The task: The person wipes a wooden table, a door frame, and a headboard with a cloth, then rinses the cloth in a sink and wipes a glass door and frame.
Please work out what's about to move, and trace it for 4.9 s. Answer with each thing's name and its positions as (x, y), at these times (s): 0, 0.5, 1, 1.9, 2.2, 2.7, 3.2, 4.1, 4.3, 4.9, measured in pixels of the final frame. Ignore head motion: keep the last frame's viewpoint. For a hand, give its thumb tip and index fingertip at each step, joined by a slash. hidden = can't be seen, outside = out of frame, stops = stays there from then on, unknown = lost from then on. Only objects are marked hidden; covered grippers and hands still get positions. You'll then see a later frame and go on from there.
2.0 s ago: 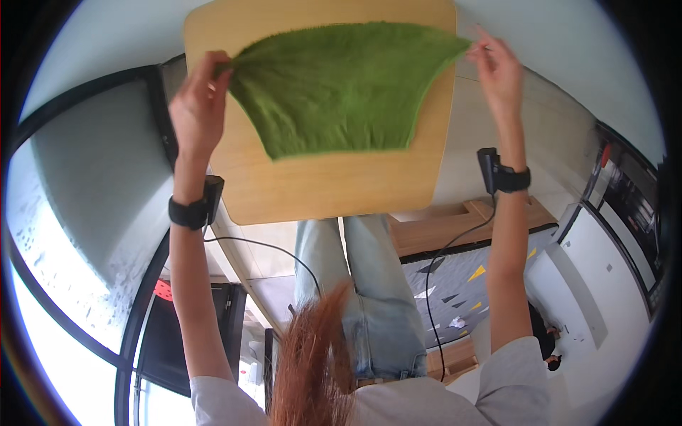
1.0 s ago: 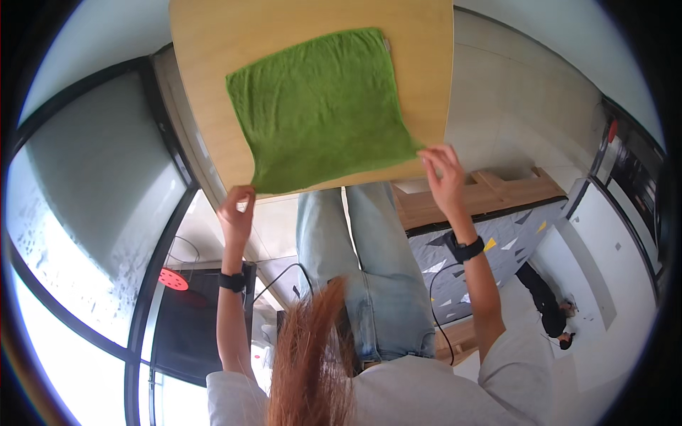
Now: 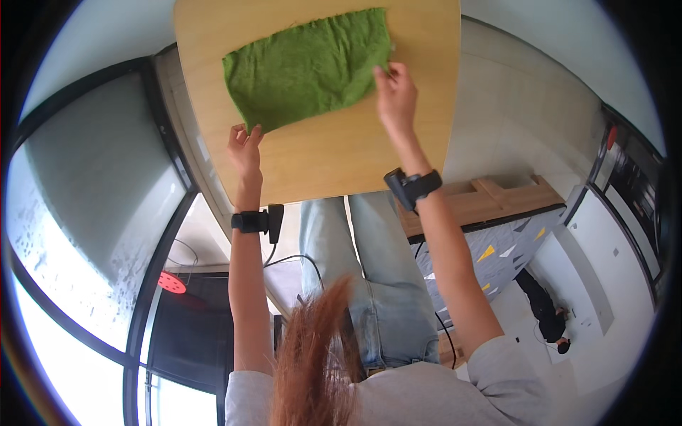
green cloth: (307, 68) (268, 84) (287, 120) (298, 130) (359, 163) (409, 80) (386, 90) (405, 39) (397, 68) (416, 51)
left hand: (258, 122)/(252, 122) (252, 129)/(253, 125) (280, 165)/(278, 158) (312, 156)/(305, 127) (357, 183)/(365, 155) (393, 97)/(409, 77) (385, 109)/(399, 91) (397, 58)/(412, 41) (395, 83)/(407, 63) (407, 65)/(414, 42)
right hand: (375, 65)/(382, 67) (308, 122)/(316, 105) (334, 134)/(343, 136) (321, 141)/(320, 123) (374, 172)/(374, 158) (427, 105)/(432, 85) (415, 111)/(415, 91) (419, 70)/(421, 49) (416, 92)/(421, 70) (428, 67)/(431, 47)

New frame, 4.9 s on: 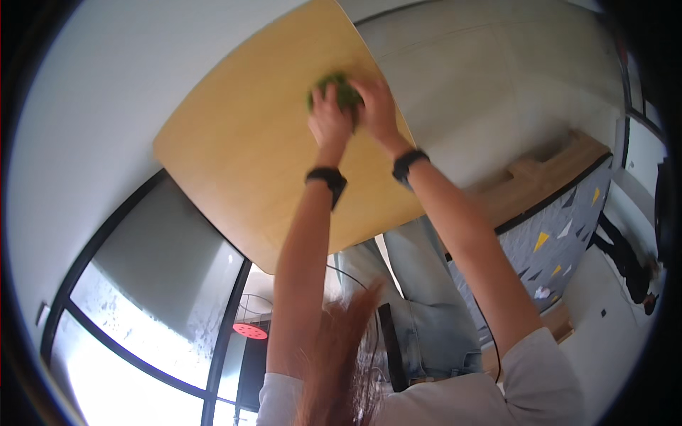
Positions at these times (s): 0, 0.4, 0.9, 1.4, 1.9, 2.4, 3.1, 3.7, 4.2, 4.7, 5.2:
green cloth: (339, 94) (376, 212) (336, 266) (304, 369) (271, 377) (254, 394) (275, 401) (270, 404) (289, 420) outside outside
left hand: (342, 109)/(333, 86) (374, 222)/(372, 205) (325, 279)/(316, 276) (306, 369)/(305, 368) (271, 381)/(276, 380) (261, 408)/(265, 407) (290, 411)/(289, 413) (289, 411)/(288, 414) (301, 424)/(303, 425) outside (306, 425)/outside
right hand: (359, 101)/(348, 83) (392, 217)/(381, 203) (343, 257)/(322, 254) (297, 364)/(287, 372) (255, 366)/(255, 374) (231, 374)/(234, 382) (252, 386)/(254, 391) (251, 393)/(249, 395) (271, 414)/(271, 416) outside (297, 419)/outside

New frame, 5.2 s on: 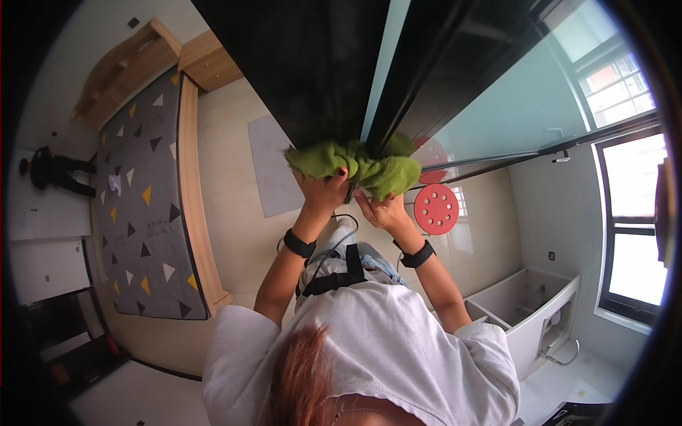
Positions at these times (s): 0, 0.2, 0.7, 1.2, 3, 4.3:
green cloth: (355, 167) (355, 169) (353, 166) (365, 130) (389, 125) (371, 152)
left hand: (342, 164)/(339, 151) (346, 172)/(352, 162) (349, 176)/(342, 159) (354, 140)/(345, 120) (415, 164)/(384, 110) (393, 170)/(329, 129)
right hand: (360, 186)/(366, 168) (358, 192)/(358, 172) (349, 192)/(357, 166) (352, 166)/(368, 129) (378, 170)/(377, 153) (361, 201)/(385, 162)

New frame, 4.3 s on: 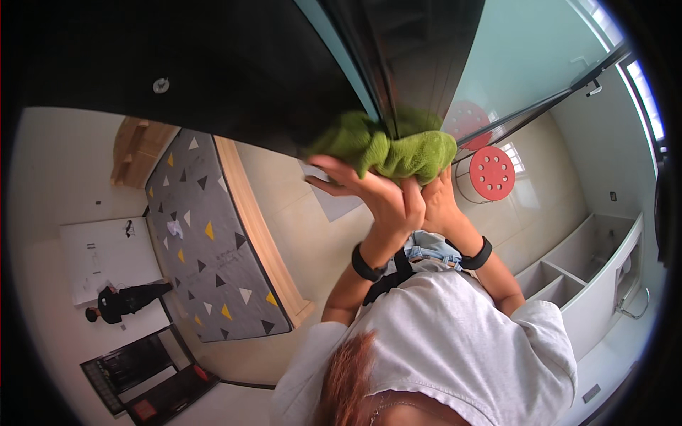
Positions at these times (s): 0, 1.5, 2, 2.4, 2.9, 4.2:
green cloth: (386, 150) (352, 234) (270, 279) (252, 242) (230, 191) (215, 86)
left hand: (411, 165)/(322, 152) (323, 250)/(321, 251) (263, 295)/(266, 298) (241, 260)/(243, 262) (213, 208)/(215, 210) (199, 89)/(198, 90)
right hand: (397, 197)/(408, 153) (371, 212)/(368, 203) (277, 263)/(272, 259) (262, 224)/(259, 218) (242, 165)/(238, 163) (236, 70)/(234, 68)

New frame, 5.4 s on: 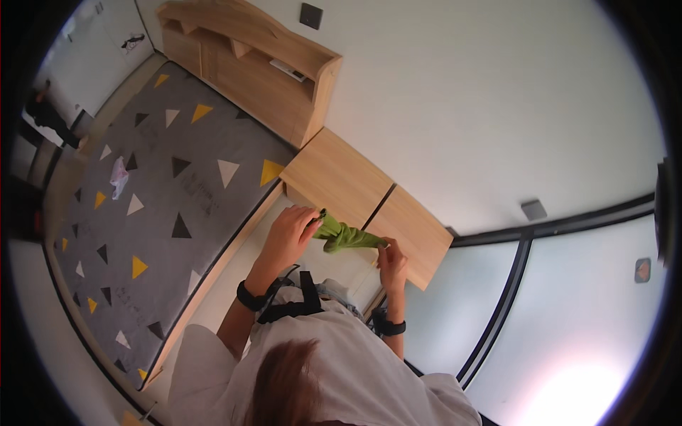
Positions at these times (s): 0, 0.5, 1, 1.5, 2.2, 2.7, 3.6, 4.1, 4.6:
green cloth: (347, 234) (309, 174) (286, 84) (293, 59) (256, 45) (230, 31) (226, 33) (227, 33) (211, 29)
left hand: (318, 220)/(314, 214) (271, 174)/(267, 172) (254, 89)/(250, 90) (279, 50)/(277, 41) (254, 46)/(254, 36) (231, 30)/(227, 22) (226, 32)/(223, 25) (226, 33)/(223, 26) (209, 27)/(207, 20)
right hand: (381, 247)/(381, 240) (353, 164)/(352, 154) (312, 93)/(327, 69) (295, 61)/(297, 47) (254, 50)/(256, 41) (234, 36)/(232, 29) (229, 40)/(227, 32) (228, 40)/(227, 32) (209, 33)/(212, 26)

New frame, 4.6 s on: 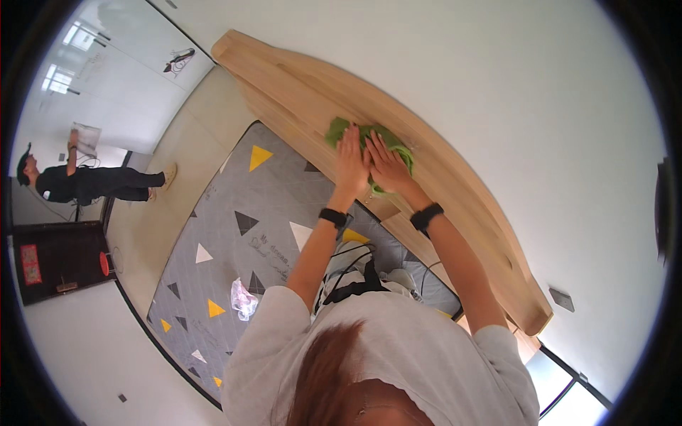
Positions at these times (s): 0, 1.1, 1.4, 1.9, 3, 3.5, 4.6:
green cloth: (370, 149) (403, 178) (393, 184) (419, 228) (502, 243) (502, 318) (493, 405)
left hand: (368, 147)/(356, 124) (397, 186)/(400, 163) (374, 182)/(375, 164) (404, 221)/(403, 208) (478, 258)/(504, 252) (442, 261)/(458, 242) (436, 232)/(444, 220)
right hand: (370, 160)/(367, 136) (391, 201)/(408, 178) (383, 200)/(395, 178) (430, 237)/(438, 224) (486, 268)/(516, 268) (496, 322)/(513, 336) outside/(502, 421)

